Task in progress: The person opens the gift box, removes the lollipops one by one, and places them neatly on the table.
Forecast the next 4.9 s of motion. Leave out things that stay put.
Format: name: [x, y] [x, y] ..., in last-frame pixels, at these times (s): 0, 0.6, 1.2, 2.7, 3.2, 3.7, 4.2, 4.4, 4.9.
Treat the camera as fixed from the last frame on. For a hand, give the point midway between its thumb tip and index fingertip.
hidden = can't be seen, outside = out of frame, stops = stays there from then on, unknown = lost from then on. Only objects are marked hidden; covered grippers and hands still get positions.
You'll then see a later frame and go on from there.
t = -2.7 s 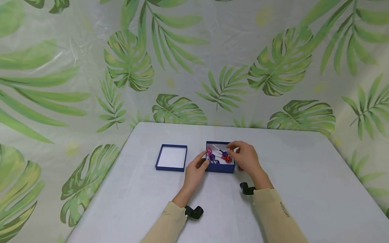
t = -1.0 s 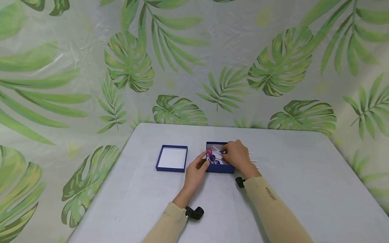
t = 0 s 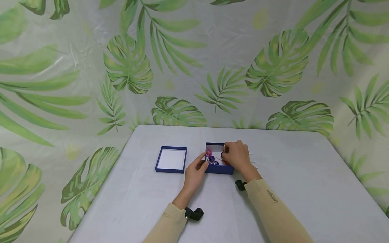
purple lollipop: [223, 155] [222, 152] [222, 152] [244, 154] [250, 160] [251, 167] [248, 172] [245, 174] [244, 174]
right hand: [226, 153] [226, 150] [227, 149] [250, 151] [255, 157] [256, 164] [253, 169] [251, 170] [250, 172]

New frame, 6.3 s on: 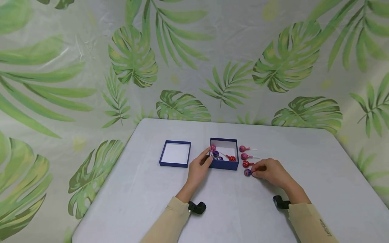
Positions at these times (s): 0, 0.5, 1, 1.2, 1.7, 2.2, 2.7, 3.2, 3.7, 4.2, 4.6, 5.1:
red lollipop: [232, 159] [232, 159] [232, 159] [232, 159] [232, 159] [232, 159] [232, 159] [229, 158] [230, 158] [227, 156] [227, 155] [227, 152]
right hand: [253, 172] [255, 169] [250, 159] [246, 154] [235, 151] [229, 153] [227, 155] [228, 155] [228, 153] [231, 153] [232, 152] [232, 148]

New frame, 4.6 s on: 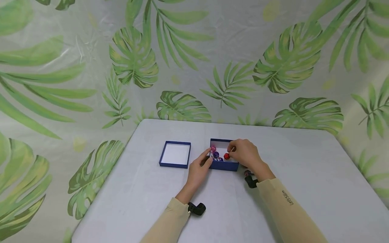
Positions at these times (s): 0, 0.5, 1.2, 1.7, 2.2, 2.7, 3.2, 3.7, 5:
red lollipop: [227, 156] [227, 152] [234, 148] [241, 150] [246, 157] [248, 165] [250, 174] [249, 180] [250, 183]
right hand: [232, 153] [232, 149] [241, 145] [247, 147] [253, 154] [255, 162] [257, 171] [255, 177] [258, 183]

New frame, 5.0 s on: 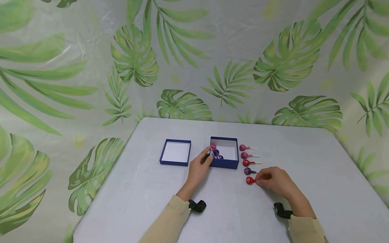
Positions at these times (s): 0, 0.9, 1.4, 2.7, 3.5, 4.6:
right hand: [258, 181] [258, 182] [260, 181] [240, 150] [223, 150] [221, 153]

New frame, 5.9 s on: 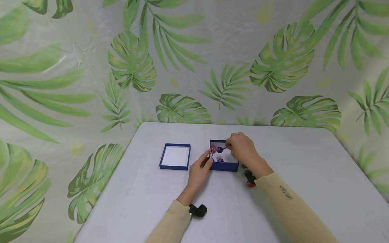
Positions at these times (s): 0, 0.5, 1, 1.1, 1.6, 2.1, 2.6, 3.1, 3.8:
purple lollipop: [219, 150] [230, 145] [243, 146] [245, 147] [249, 148] [251, 153] stops
right hand: [229, 147] [242, 144] [254, 146] [256, 146] [260, 148] [261, 152] [261, 154] [261, 154] [259, 150]

